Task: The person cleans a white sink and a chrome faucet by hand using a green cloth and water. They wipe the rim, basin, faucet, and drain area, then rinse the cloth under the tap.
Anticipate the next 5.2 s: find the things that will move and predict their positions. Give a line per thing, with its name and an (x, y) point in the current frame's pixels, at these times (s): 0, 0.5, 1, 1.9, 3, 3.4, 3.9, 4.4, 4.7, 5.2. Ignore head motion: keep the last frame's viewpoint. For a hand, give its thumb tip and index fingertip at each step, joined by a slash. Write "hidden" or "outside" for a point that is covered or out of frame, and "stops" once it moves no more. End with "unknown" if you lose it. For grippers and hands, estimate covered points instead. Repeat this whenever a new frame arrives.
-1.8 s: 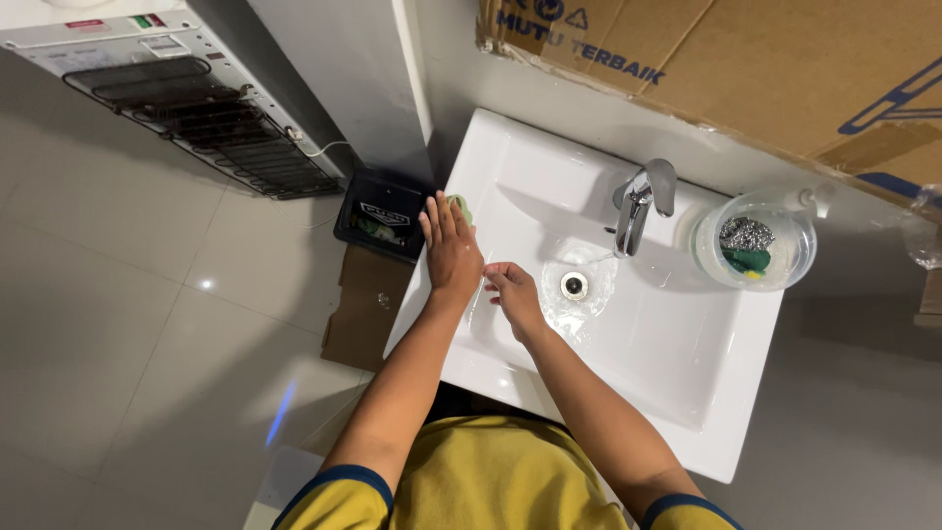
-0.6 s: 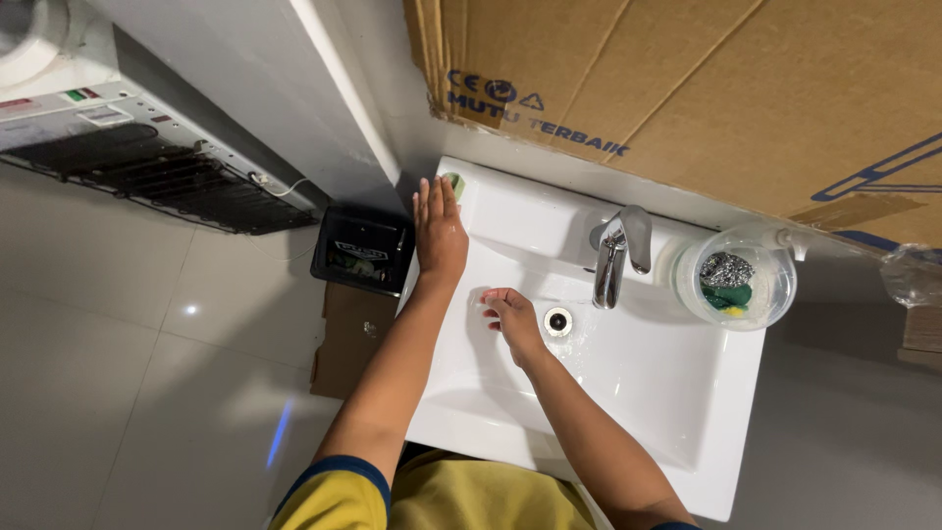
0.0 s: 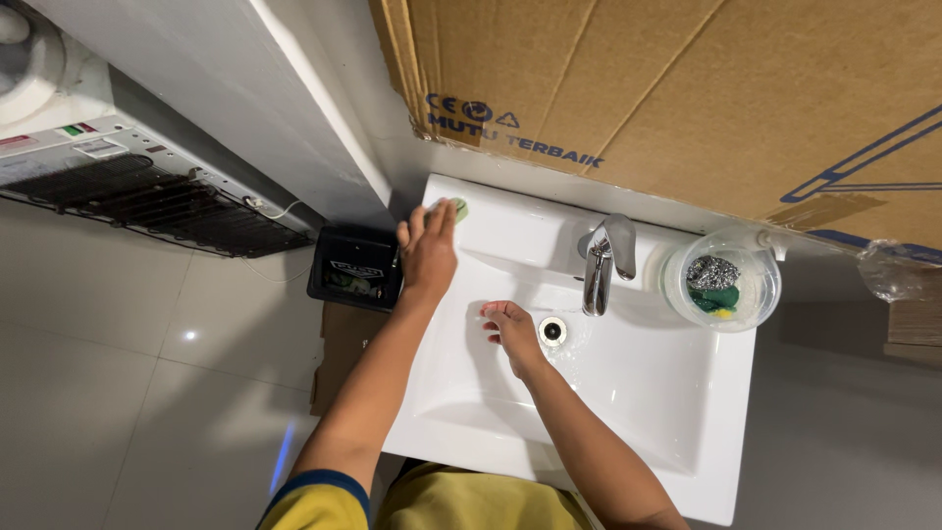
green cloth: (453, 211) (452, 185) (492, 215) (510, 208) (562, 263) (551, 345) (549, 312) (557, 315) (559, 336) (535, 321)
left hand: (443, 235)/(449, 204) (458, 202)/(449, 175) (485, 242)/(504, 212) (504, 231)/(518, 206) (548, 291)/(576, 273) (558, 309)/(564, 298) (524, 293)/(534, 289) (543, 301)/(544, 297) (562, 303)/(564, 314) (531, 298)/(532, 300)
right hand: (489, 312)/(485, 313) (502, 315)/(496, 317) (501, 320)/(495, 320) (534, 334)/(526, 334) (555, 354)/(549, 353) (562, 351)/(558, 343) (558, 316)/(563, 312) (553, 317)/(554, 317) (575, 301)/(569, 312) (560, 303)/(554, 299)

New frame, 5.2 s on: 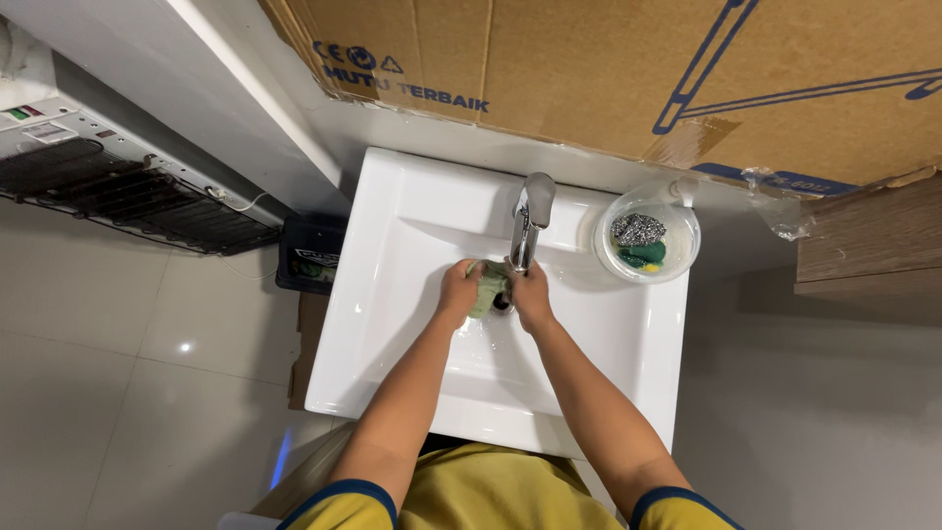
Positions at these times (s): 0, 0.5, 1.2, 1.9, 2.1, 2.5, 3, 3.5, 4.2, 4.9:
green cloth: (489, 287) (508, 281) (514, 285) (508, 286) (518, 282) (510, 277) (506, 282) (519, 271) (488, 277) (514, 273)
left hand: (482, 264)/(485, 267) (510, 278)/(507, 265) (510, 256)/(507, 281) (498, 238)/(500, 267) (512, 262)/(512, 251) (498, 249)/(504, 236) (494, 237)/(500, 245) (502, 270)/(510, 250) (488, 269)/(494, 263) (497, 265)/(490, 273)
right hand: (511, 267)/(506, 265) (537, 257)/(530, 272) (522, 268)/(523, 276) (523, 282)/(522, 280) (527, 289)/(536, 279) (523, 292)/(536, 275) (518, 284)/(522, 271) (550, 259)/(541, 257) (509, 259)/(501, 262) (502, 261)/(495, 264)

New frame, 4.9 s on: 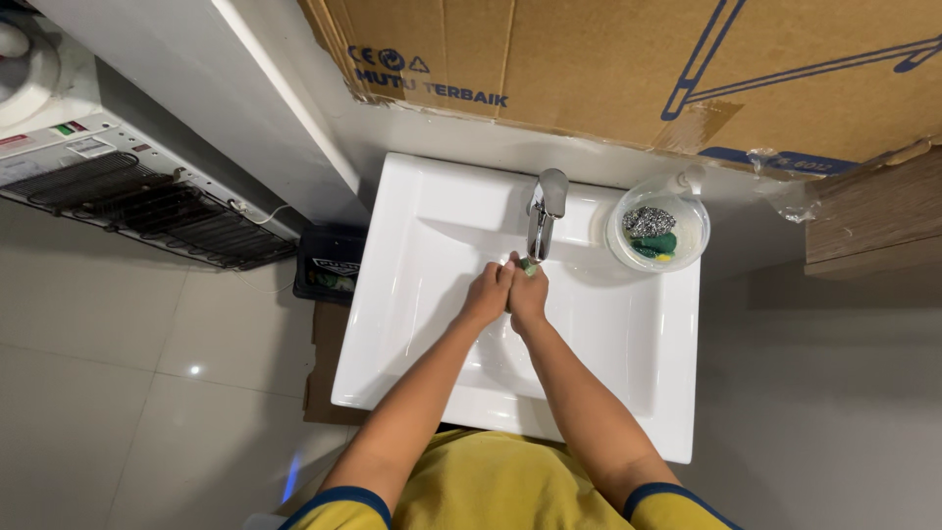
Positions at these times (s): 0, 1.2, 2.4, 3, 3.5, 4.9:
green cloth: (527, 271) (475, 276) (459, 265) (393, 233) (407, 187) (412, 176)
left hand: (510, 264)/(503, 272) (465, 253)/(470, 249) (445, 247)/(438, 233) (407, 264)/(388, 229) (424, 223)/(407, 181) (422, 200)/(406, 166)
right hand: (515, 259)/(508, 262) (472, 280)/(473, 267) (474, 264)/(479, 273) (415, 267)/(418, 266) (447, 277)/(448, 276) (515, 269)/(512, 268)

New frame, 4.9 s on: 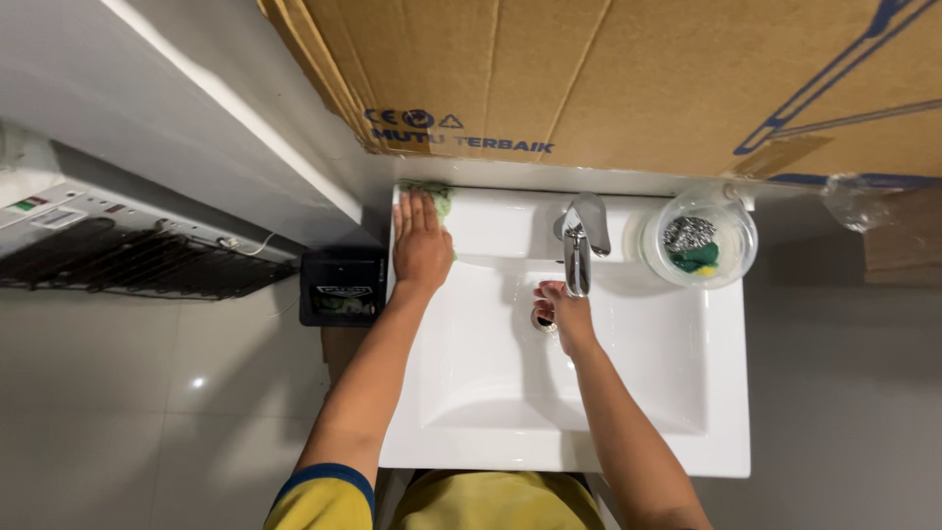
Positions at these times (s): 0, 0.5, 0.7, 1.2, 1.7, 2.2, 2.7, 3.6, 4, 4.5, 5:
green cloth: (430, 203) (522, 208) (538, 212) (537, 231) (541, 247) (586, 261) (598, 260) (502, 257) (550, 277) (493, 267) (563, 287)
left hand: (443, 228)/(423, 193) (527, 239)/(518, 207) (534, 245)/(530, 218) (539, 268)/(540, 242) (554, 284)/(554, 250) (575, 286)/(587, 258) (542, 288)/(547, 278) (482, 279)/(494, 275) (507, 288)/(515, 285) (493, 281)/(496, 284) (555, 290)/(543, 282)
right hand: (546, 289)/(542, 287) (545, 291)/(538, 292) (562, 300)/(556, 302) (557, 302)/(550, 302) (563, 293)/(555, 287) (583, 287)/(569, 278) (595, 264)/(610, 234) (511, 286)/(500, 253) (563, 289)/(561, 281) (506, 275)/(502, 262) (571, 293)/(583, 294)

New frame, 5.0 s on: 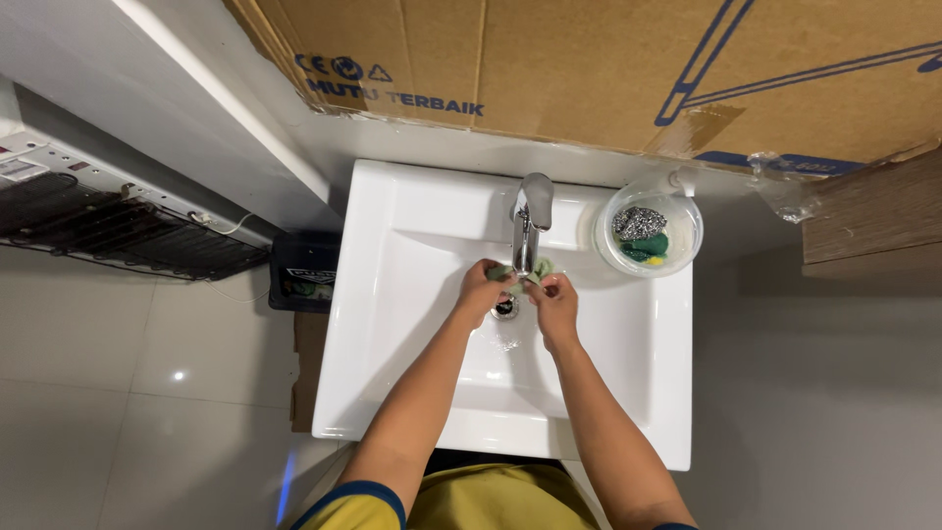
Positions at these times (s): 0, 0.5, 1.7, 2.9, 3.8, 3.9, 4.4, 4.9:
green cloth: (521, 275) (519, 286) (510, 302) (478, 305) (388, 246) (373, 239) (372, 210) (369, 185)
left hand: (513, 277)/(503, 270) (502, 269)/(509, 264) (507, 286)/(517, 277) (455, 278)/(447, 301) (364, 222)/(351, 213) (355, 235)/(331, 202) (404, 240)/(383, 202) (400, 201)/(379, 169)
right hand: (527, 281)/(538, 282) (520, 279)/(520, 279) (517, 281)/(513, 284) (519, 279)/(494, 293) (412, 238)/(419, 226) (393, 237)/(402, 224) (422, 249)/(422, 236) (450, 275)/(445, 269)

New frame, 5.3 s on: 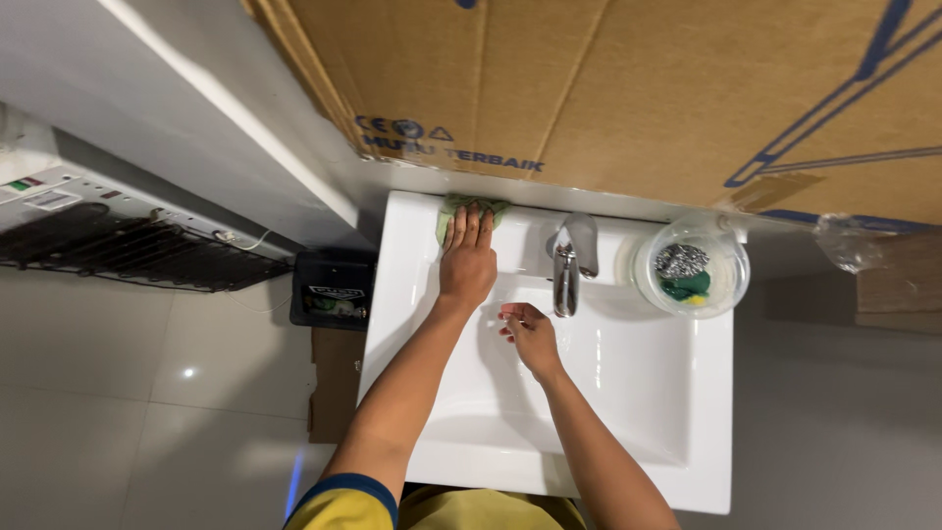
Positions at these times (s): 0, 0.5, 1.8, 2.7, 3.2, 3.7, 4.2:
green cloth: (469, 218) (516, 224) (486, 236) (452, 229) (441, 210) (514, 234) (519, 263)
left hand: (485, 247)/(485, 213) (520, 252)/(526, 228) (488, 271)/(502, 238) (473, 251)/(459, 219) (479, 235)/(453, 205) (512, 265)/(520, 249) (517, 300)/(532, 280)
right hand: (511, 317)/(504, 310) (538, 315)/(534, 319) (541, 314)/(536, 305) (524, 308)/(519, 299) (526, 309)/(521, 304) (551, 303)/(537, 303) (548, 309)/(535, 308)

